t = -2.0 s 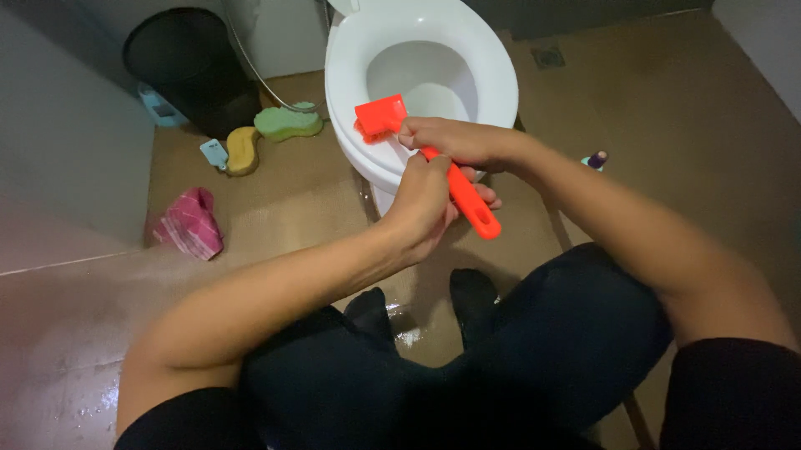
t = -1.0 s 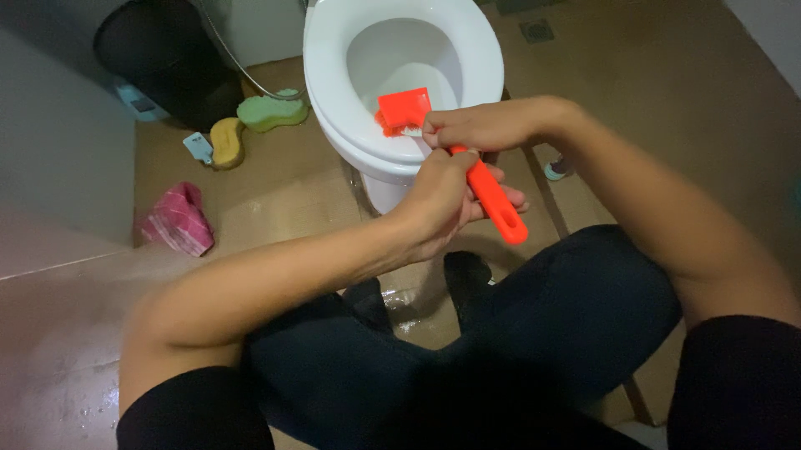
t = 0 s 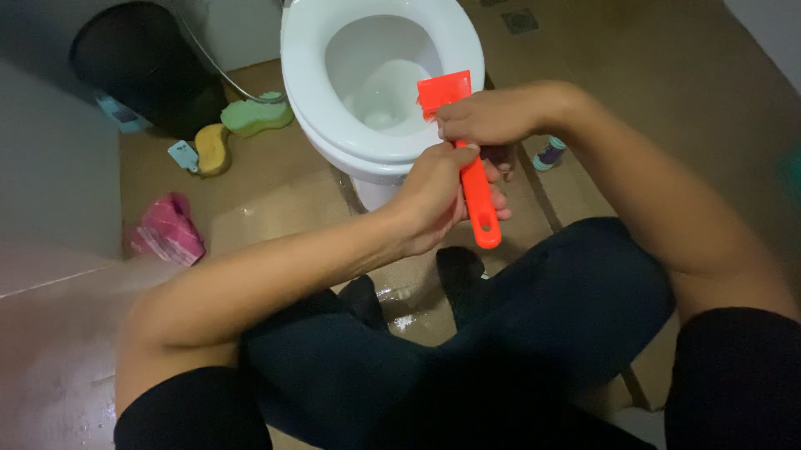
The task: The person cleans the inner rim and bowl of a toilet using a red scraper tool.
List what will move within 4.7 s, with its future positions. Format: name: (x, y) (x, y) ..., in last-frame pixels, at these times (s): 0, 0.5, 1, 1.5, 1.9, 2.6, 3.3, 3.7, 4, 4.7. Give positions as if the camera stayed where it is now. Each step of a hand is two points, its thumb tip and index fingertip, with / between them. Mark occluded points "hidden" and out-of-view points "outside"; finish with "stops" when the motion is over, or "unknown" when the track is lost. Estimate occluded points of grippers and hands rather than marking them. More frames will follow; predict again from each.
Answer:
red scraper brush: (464, 149) (462, 151) (455, 151) (447, 142) (443, 126) (434, 98) (429, 74) (423, 66) (413, 57) (395, 50)
left hand: (471, 147)/(486, 158) (470, 151)/(480, 161) (464, 150)/(470, 160) (455, 141)/(458, 153) (452, 127)/(458, 135) (439, 100)/(447, 103) (434, 77)/(440, 89) (431, 63)/(424, 68) (420, 52)/(420, 64) (399, 44)/(403, 57)
right hand: (448, 131)/(457, 147) (448, 131)/(463, 145) (450, 137)/(462, 148) (442, 119)/(455, 132) (438, 105)/(451, 118) (425, 72)/(432, 84) (423, 48)/(428, 66) (415, 42)/(421, 56) (407, 33)/(413, 50) (388, 26)/(394, 42)

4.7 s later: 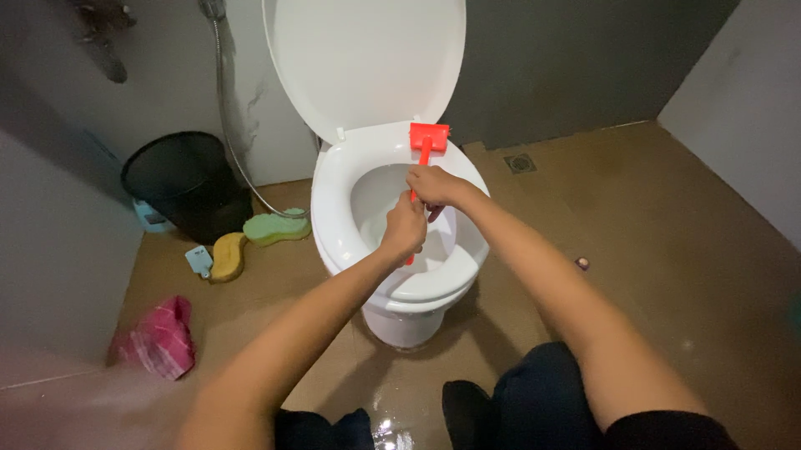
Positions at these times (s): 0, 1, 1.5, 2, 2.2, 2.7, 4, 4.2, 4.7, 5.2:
red scraper brush: (414, 195) (383, 199) (361, 203) (350, 209) (345, 214) (346, 239) (392, 278) (405, 281) (428, 294) (457, 306)
left hand: (418, 193)/(420, 200) (385, 201)/(385, 205) (364, 205)/(364, 206) (354, 213)/(352, 208) (351, 217)/(346, 213) (362, 255)/(355, 246) (430, 305)/(420, 275) (451, 312)/(438, 277) (480, 331)/(462, 293) (511, 346)/(492, 306)
right hand: (409, 178)/(413, 188) (376, 182)/(379, 191) (355, 185)/(362, 196) (340, 195)/(345, 204) (336, 199)/(343, 210) (334, 219)/(342, 228) (373, 261)/(382, 267) (384, 266)/(397, 275) (402, 278)/(416, 288) (434, 290)/(448, 299)

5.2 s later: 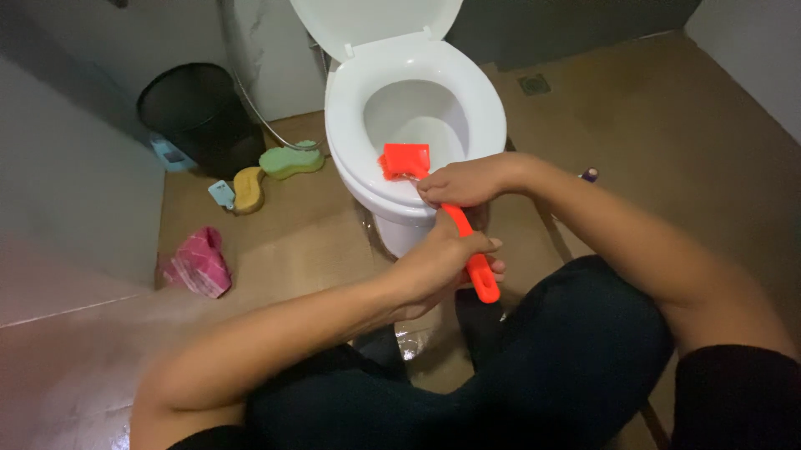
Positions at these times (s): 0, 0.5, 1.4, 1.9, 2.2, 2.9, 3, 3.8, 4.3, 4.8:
red scraper brush: (449, 211) (473, 215) (502, 205) (500, 200) (496, 198) (488, 180) (486, 176) (468, 137) (461, 124) (446, 99)
left hand: (497, 242)/(482, 208) (498, 257)/(502, 217) (520, 248)/(525, 210) (521, 230)/(525, 206) (515, 227)/(518, 205) (507, 207)/(505, 188) (503, 203)/(500, 184) (480, 166)/(478, 156) (465, 157)/(468, 140) (449, 120)/(446, 91)
right hand: (428, 198)/(442, 208) (449, 198)/(461, 212) (482, 187)/(497, 200) (489, 181)/(502, 194) (483, 180)/(496, 193) (479, 159)/(488, 171) (476, 155)/(485, 166) (459, 117)/(463, 122) (453, 99)/(454, 112) (439, 76)/(441, 89)

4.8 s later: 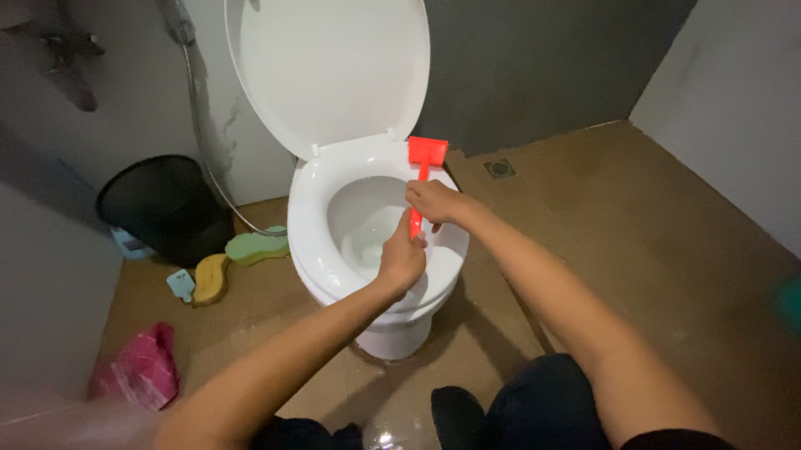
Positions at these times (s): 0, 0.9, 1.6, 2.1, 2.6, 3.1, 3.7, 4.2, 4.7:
red scraper brush: (416, 214) (378, 208) (354, 215) (334, 223) (318, 235) (317, 252) (333, 268) (344, 281) (366, 298)
left hand: (419, 235)/(414, 207) (378, 226)/(369, 195) (356, 235)/(344, 202) (339, 241)/(322, 211) (321, 260)/(301, 223) (328, 273)/(310, 245) (352, 299)/(343, 263) (371, 321)/(350, 273) (402, 340)/(380, 285)
right hand: (408, 193)/(411, 203) (369, 186)/(375, 197) (343, 195)/(349, 202) (321, 204)/(329, 210) (304, 214)/(313, 222) (313, 236)/(317, 235) (324, 250)/(328, 251) (333, 266)/(338, 265) (344, 275)/(361, 283)

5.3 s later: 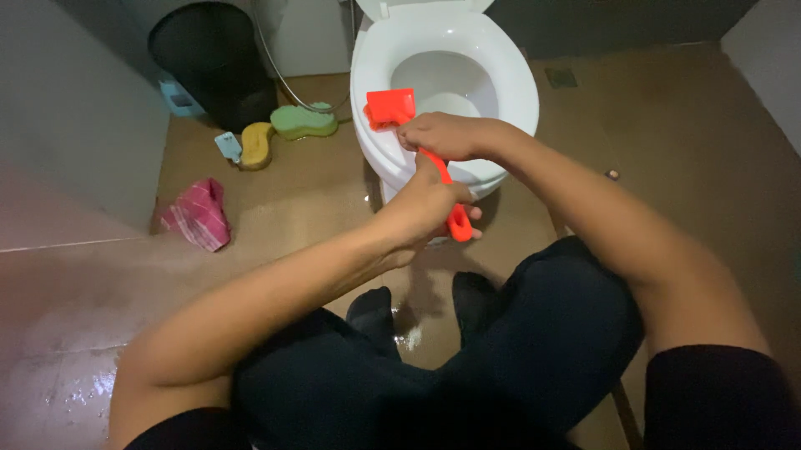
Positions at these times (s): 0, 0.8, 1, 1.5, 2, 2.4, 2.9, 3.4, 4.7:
red scraper brush: (429, 156) (469, 182) (474, 190) (490, 195) (498, 189) (498, 168) (498, 156) (493, 136) (485, 116)
left hand: (472, 194)/(453, 149) (505, 220)/(490, 174) (504, 222)/(500, 192) (507, 240)/(512, 199) (513, 236)/(522, 197) (504, 212)/(514, 162) (509, 190)/(514, 152) (498, 170)/(497, 127) (478, 151)/(473, 107)
right hand: (406, 140)/(422, 149) (444, 161)/(450, 173) (454, 173)/(469, 185) (469, 173)/(478, 190) (488, 171)/(498, 184) (493, 149)/(504, 164) (493, 133)/(507, 149) (489, 107)/(496, 127) (473, 104)/(476, 120)

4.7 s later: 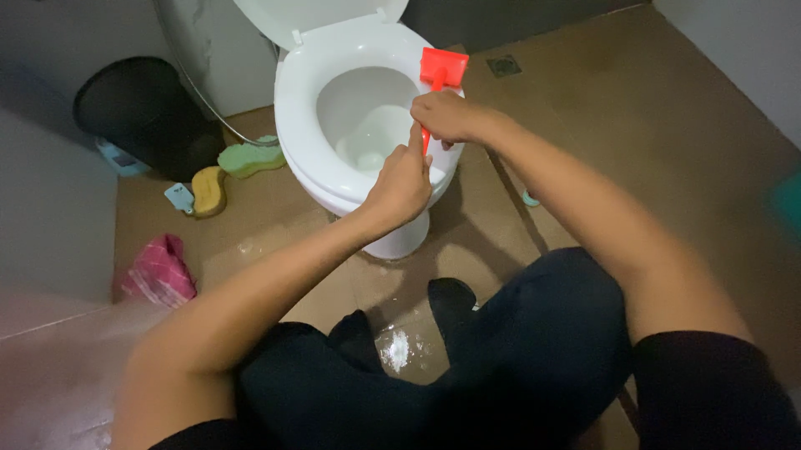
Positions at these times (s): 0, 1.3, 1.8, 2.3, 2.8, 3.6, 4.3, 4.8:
red scraper brush: (429, 120) (421, 163) (421, 180) (412, 160) (421, 101) (414, 115) (406, 128) (414, 146)
left hand: (428, 159)/(413, 115) (408, 236)/(394, 156) (407, 246)/(395, 177) (404, 205)/(384, 147) (402, 163)/(394, 160) (397, 162)/(393, 160) (417, 170)/(409, 166) (408, 184)/(395, 156)
right hand: (415, 109)/(423, 124) (405, 146)/(426, 168) (398, 160)/(420, 195) (400, 145)/(413, 163) (398, 121)/(398, 140) (406, 137)/(407, 141) (413, 148)/(398, 131) (413, 149)/(414, 136)

